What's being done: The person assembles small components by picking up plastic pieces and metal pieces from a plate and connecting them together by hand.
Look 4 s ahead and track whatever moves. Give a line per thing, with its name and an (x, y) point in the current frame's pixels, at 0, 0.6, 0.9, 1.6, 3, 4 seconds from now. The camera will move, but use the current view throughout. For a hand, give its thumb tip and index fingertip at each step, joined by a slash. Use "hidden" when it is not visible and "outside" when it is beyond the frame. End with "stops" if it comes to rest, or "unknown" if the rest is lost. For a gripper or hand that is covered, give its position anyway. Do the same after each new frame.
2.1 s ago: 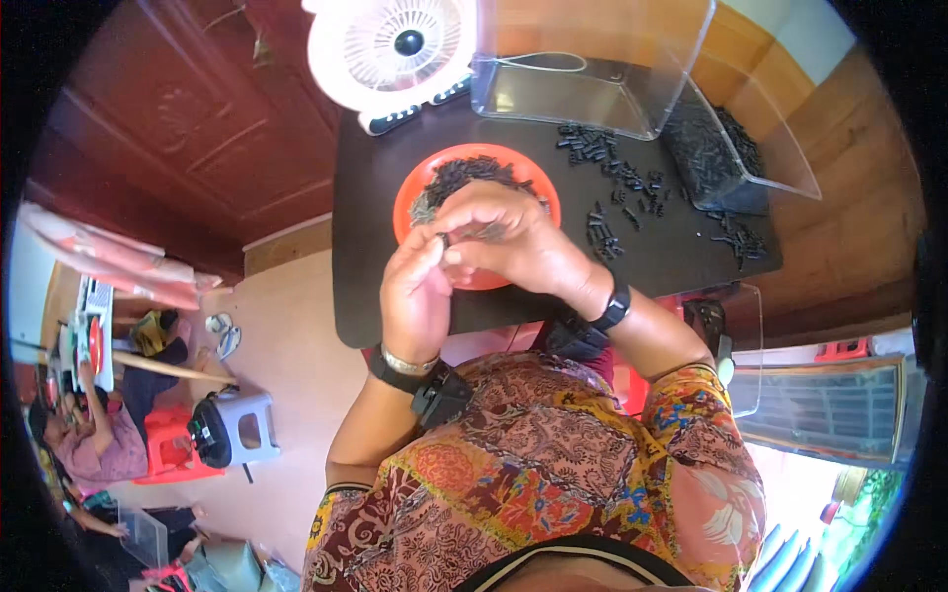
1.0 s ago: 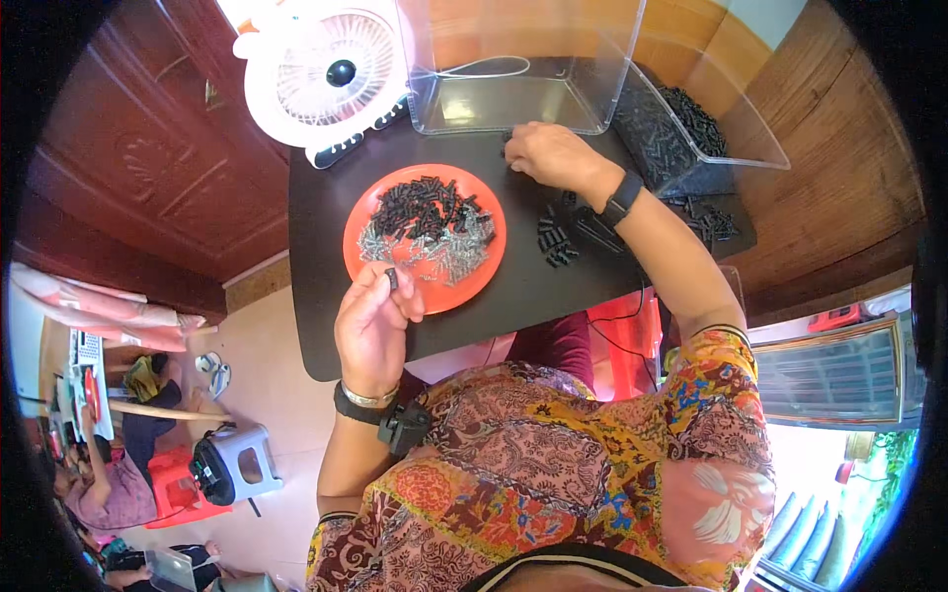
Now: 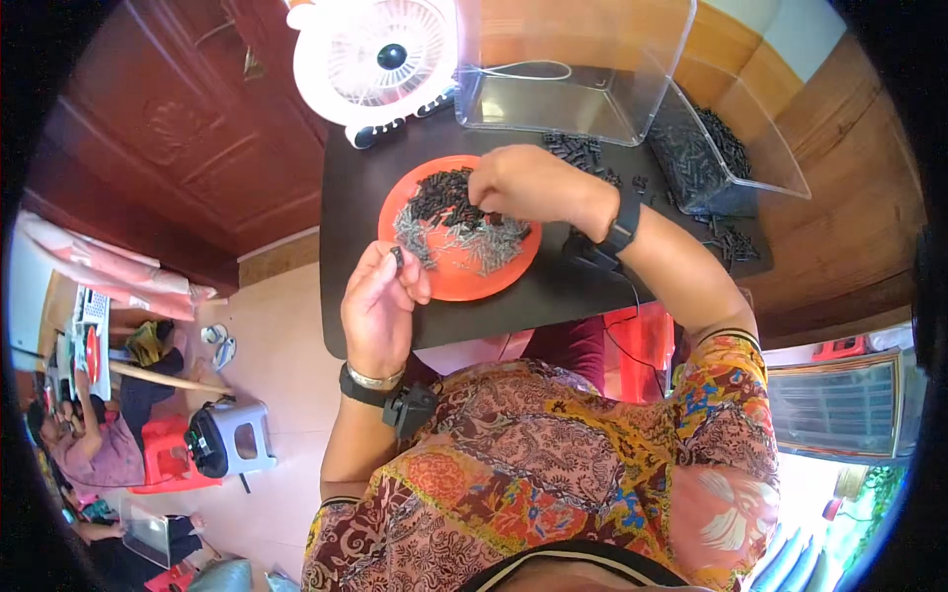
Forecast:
black plastic sleeve: (397, 258) (391, 260) (416, 261) (451, 272) (428, 266) (438, 268)
small black plastic pin: hidden hidden (445, 215) (453, 263) (425, 254) (435, 260)
left hand: (386, 255)/(402, 260) (378, 260)/(396, 263) (405, 261)/(422, 266) (438, 267)/(452, 280) (410, 266)/(431, 271) (424, 270)/(437, 270)
right hand: (489, 206)/(485, 200) (475, 196)/(473, 194) (457, 212)/(443, 210) (466, 262)/(453, 259) (438, 274)/(425, 252) (454, 278)/(441, 252)

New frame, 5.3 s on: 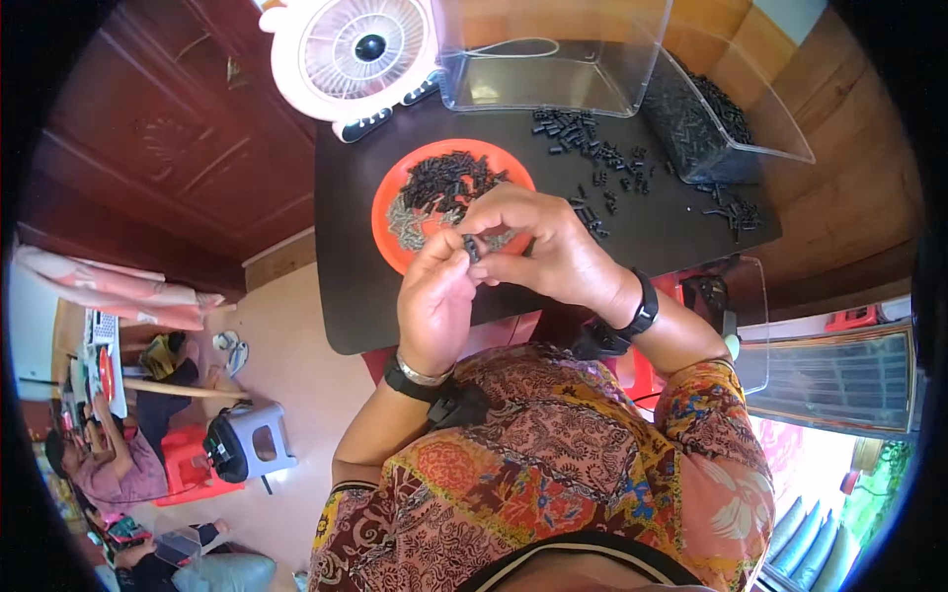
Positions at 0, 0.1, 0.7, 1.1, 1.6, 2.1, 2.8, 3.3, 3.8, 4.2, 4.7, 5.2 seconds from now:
black plastic sleeve: (472, 252) (473, 252) (474, 261) (718, 49) hidden hidden hidden hidden hidden hidden hidden hidden
black plastic sleeve: hidden hidden hidden hidden hidden hidden hidden hidden hidden hidden (512, 162) (430, 236)
left hand: (456, 251)/(466, 256) (457, 252)/(466, 258) (455, 257)/(478, 246) (381, 246)/(400, 244) (362, 260)/(379, 258) (369, 266)/(389, 265) (382, 258)/(405, 258) (427, 231)/(435, 246) (427, 240)/(432, 248) (421, 217)/(421, 228) (436, 238)/(450, 248) (415, 241)/(431, 249)
right hand: (482, 271)/(471, 236) (481, 271)/(469, 238) (480, 275)/(464, 245) (715, 57)/(721, 29) (603, 179)/(604, 173) (477, 212)/(474, 204) (468, 198)/(457, 200) (443, 238)/(436, 227) (472, 221)/(468, 216) (566, 149)/(562, 140) (515, 163)/(507, 160) (439, 234)/(423, 232)

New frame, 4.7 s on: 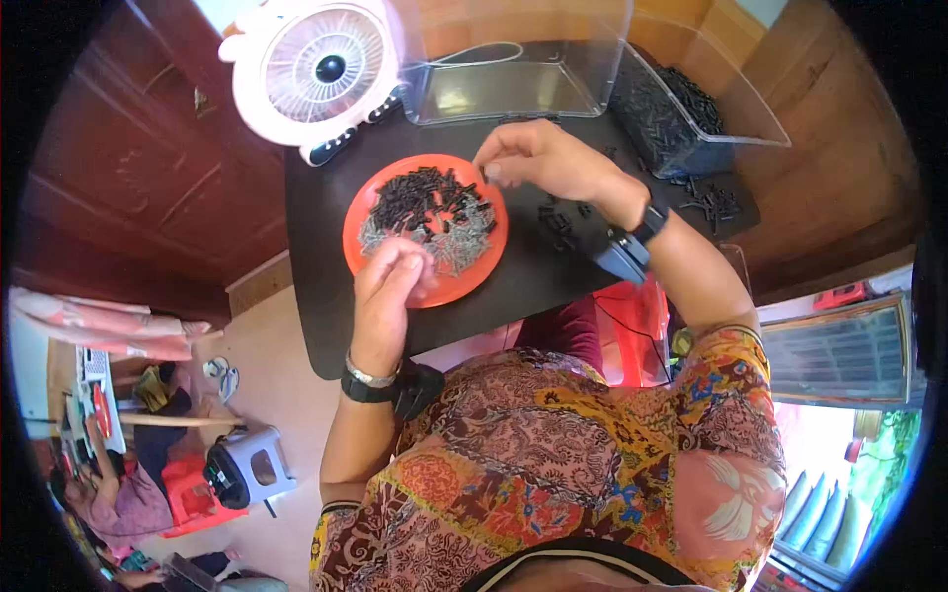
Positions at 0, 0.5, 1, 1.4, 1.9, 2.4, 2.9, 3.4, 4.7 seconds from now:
black plastic sleeve: (484, 173) (405, 255) (396, 278) (357, 281) (367, 285) (377, 286) (376, 284) (405, 277) (374, 286)
left hand: (412, 256)/(427, 265) (390, 261)/(407, 268) (385, 274)/(395, 272) (347, 284)/(362, 284) (357, 288)/(370, 289) (367, 289)/(378, 288) (366, 287)/(377, 286) (395, 279)/(408, 274) (366, 289)/(380, 287)
right hand: (487, 174)/(479, 171) (414, 253)/(398, 251) (410, 284)/(385, 266) (467, 258)/(458, 246) (449, 262)/(438, 259) (431, 266)/(428, 263) (420, 239)/(418, 232) (402, 263)/(399, 264) (431, 254)/(425, 249)

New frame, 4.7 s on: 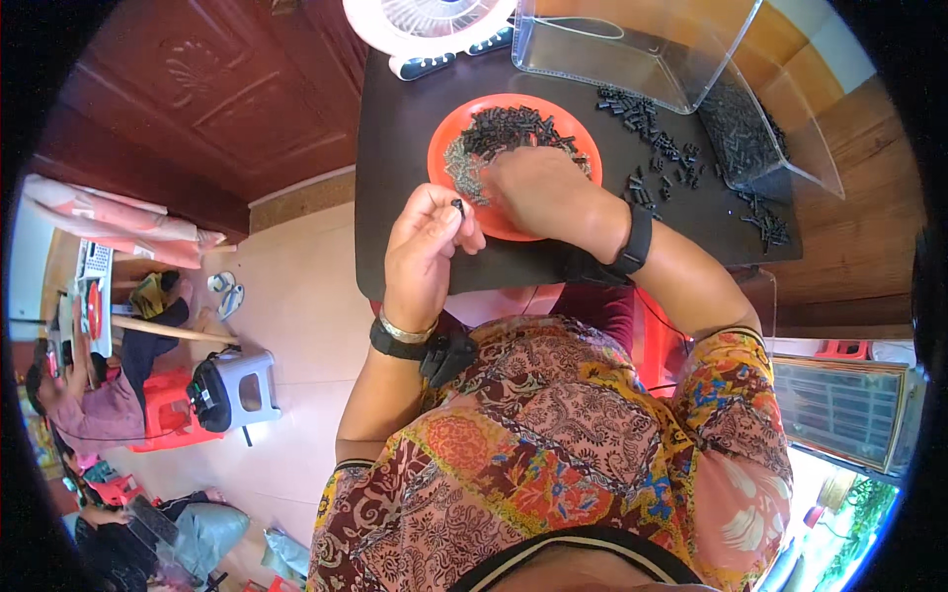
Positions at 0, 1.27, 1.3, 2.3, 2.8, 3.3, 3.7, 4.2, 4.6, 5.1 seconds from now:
black plastic sleeve: (458, 207) (458, 197) (458, 198) (521, 188) (531, 202) (526, 204) (521, 200) (525, 202) hidden hidden
small black plastic pin: hidden hidden hidden (521, 164) (519, 172) (518, 180) (517, 187) hidden hidden hidden
left hand: (450, 207)/(462, 211) (449, 195)/(461, 200) (449, 196)/(461, 201) (511, 183)/(517, 193) (523, 200)/(531, 203) (522, 200)/(526, 205) (510, 195)/(507, 202) (511, 197)/(517, 199) (463, 198)/(484, 197) (444, 190)/(461, 194)
right hand: (507, 194)/(500, 189) (502, 185)/(501, 177) (503, 185)/(502, 177) (531, 166)/(523, 164) (535, 188)/(541, 189) (531, 185)/(533, 187) (524, 216)/(517, 172) (524, 221)/(521, 183) (685, 118)/(690, 94) (648, 112)/(648, 106)

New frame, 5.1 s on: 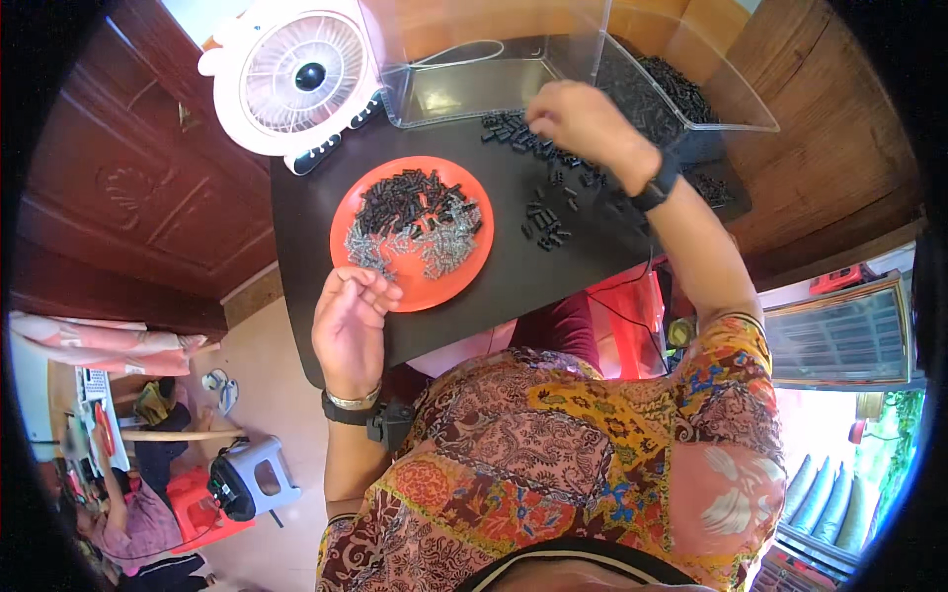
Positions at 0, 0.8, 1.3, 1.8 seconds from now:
black plastic sleeve: hidden (446, 213) (397, 274) (384, 273)
left hand: (346, 282)/(363, 280) (413, 249)/(438, 245) (393, 281)/(394, 275) (369, 282)/(389, 277)
right hand: (539, 125)/(538, 118) (458, 214)/(444, 213) (409, 273)/(390, 269) (396, 281)/(392, 269)

